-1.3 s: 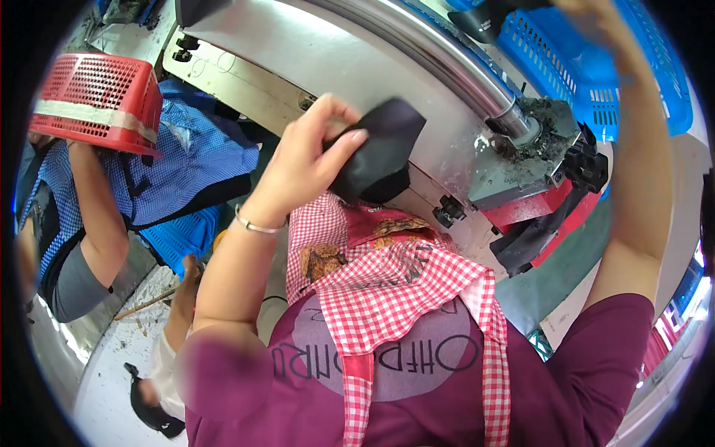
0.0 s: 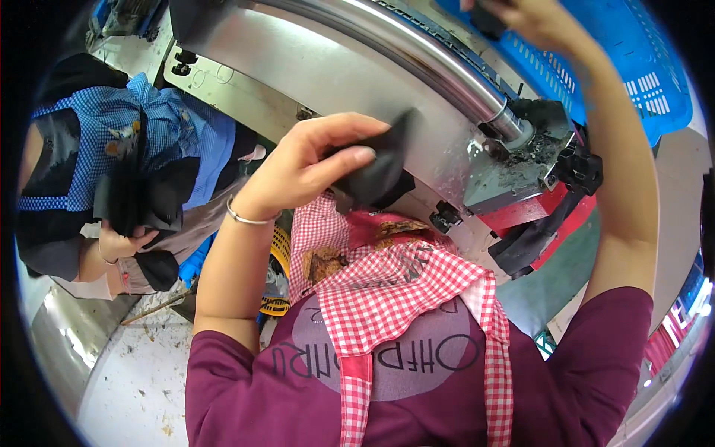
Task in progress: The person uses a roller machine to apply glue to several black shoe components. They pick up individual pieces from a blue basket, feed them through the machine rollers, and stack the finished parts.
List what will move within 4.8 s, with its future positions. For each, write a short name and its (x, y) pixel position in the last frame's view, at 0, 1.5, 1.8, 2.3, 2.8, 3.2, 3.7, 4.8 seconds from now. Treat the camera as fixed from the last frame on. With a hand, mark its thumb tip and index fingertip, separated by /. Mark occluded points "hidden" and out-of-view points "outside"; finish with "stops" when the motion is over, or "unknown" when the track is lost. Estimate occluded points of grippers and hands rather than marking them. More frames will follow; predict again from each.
stack of black shoe pieces: (488, 20) (466, 27) (449, 12) outside (593, 53) hidden (688, 159) (562, 220)
black shoe piece: hidden (382, 137) (389, 107) (494, 24) hidden hidden hidden hidden
left hand: (370, 153)/(381, 130) (365, 123)/(360, 104) (394, 91)/(375, 59) (401, 38)/outside unknown
right hand: (501, 2)/(488, 0) (487, 21)/(467, 22) (458, 45)/(456, 32) outside unknown

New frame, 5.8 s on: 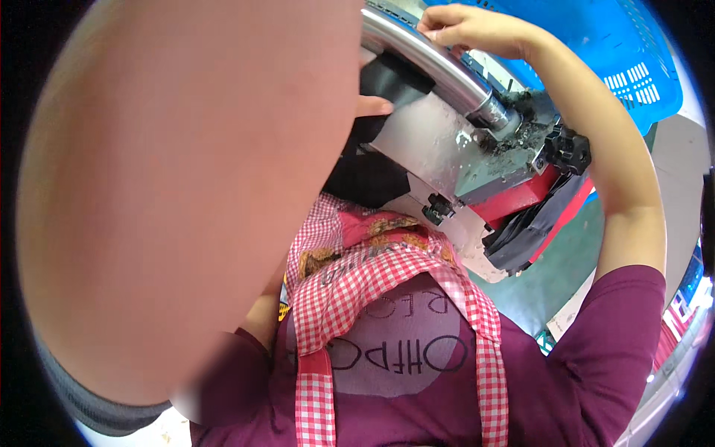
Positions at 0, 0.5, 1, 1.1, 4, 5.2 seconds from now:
black shoe piece: hidden (377, 177) (346, 186) (348, 176) hidden hidden
left hand: (372, 106)/(356, 77) (362, 172)/(363, 154) (339, 189)/(338, 150) (341, 176)/(336, 141) (342, 184)/(341, 156) (358, 206)/(353, 199)

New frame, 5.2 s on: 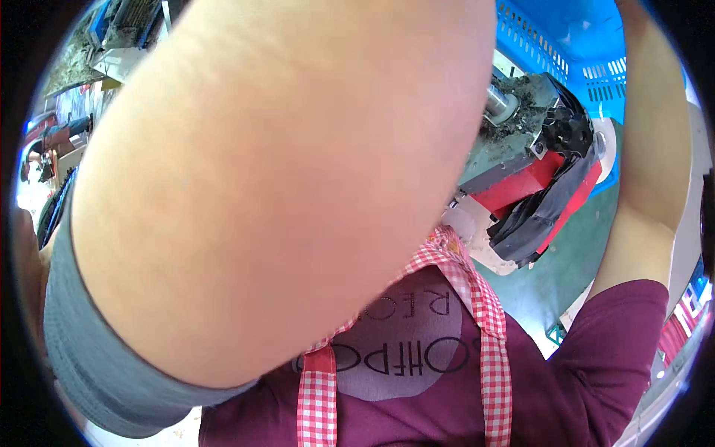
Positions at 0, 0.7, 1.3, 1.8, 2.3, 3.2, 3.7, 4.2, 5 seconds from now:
black shoe piece: hidden (398, 193) (382, 109) (410, 53) hidden hidden hidden hidden hidden
black shoe piece: hidden hidden (383, 179) (398, 180) (365, 175) (506, 3) hidden hidden hidden
thin stack of black shoe pieces: hidden hidden (451, 35) hidden hidden outside (536, 405) (669, 302) (544, 131)
left hand: (362, 203)/(357, 197) (353, 201)/(378, 183) (371, 109)/(351, 80) (389, 179)/(386, 154) (350, 191)/(347, 168) (351, 143)/(321, 111) (501, 261)/(510, 190) (648, 135)/(693, 161) (518, 162)/(566, 176)

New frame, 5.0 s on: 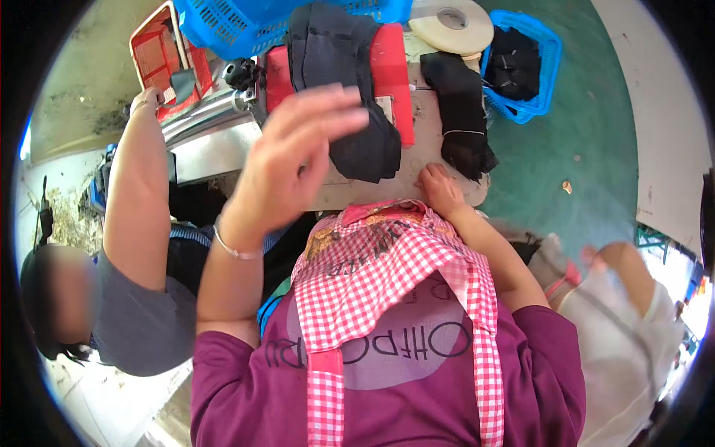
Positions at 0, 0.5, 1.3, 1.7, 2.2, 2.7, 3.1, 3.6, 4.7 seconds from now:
stack of black shoe pieces: (341, 95) (341, 95) (369, 95) (372, 124) (413, 167) (584, 91) (531, 60) stops
thin stack of black shoe pieces: (341, 95) (341, 95) (361, 99) (358, 132) (399, 179) (592, 87) (536, 49) hidden hidden
rubber band: hidden (405, 228) (385, 197) (383, 174) (400, 156) hidden hidden hidden hidden
left hand: (312, 142)/(358, 115) (397, 232)/(393, 223) (367, 219)/(375, 199) (336, 159)/(340, 159) (359, 164)/(359, 129) (383, 215)/(386, 186) (388, 230)/(383, 201) (338, 196)/(343, 188) (346, 156)/(344, 160)
right hand: (416, 185)/(421, 179) (419, 219)/(422, 201) (402, 132)/(391, 131) (377, 182)/(379, 166) (445, 248)/(450, 201) (613, 62)/(602, 61) (567, 94)/(568, 102) (498, 151)/(493, 153) (427, 175)/(421, 174)

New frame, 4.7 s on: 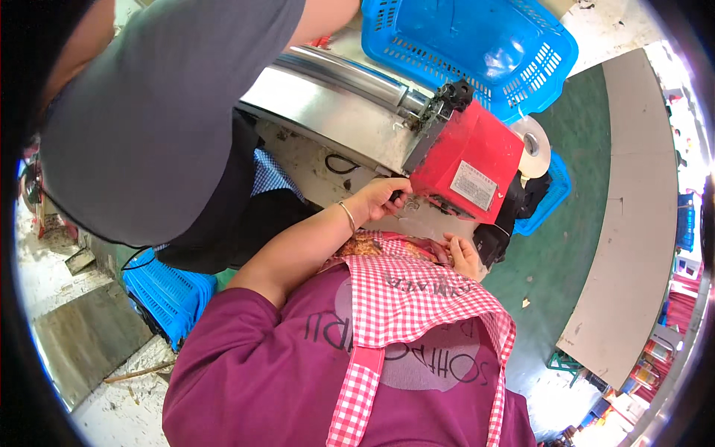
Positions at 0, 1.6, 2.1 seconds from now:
banded bundle of black shoe pieces: (499, 223) (469, 286) (463, 277)
left hand: (409, 188)/(405, 189) (466, 287)/(494, 254) (446, 284)/(443, 265)
right hand: (453, 237)/(444, 234) (478, 277)/(477, 264) (493, 267)/(481, 268)

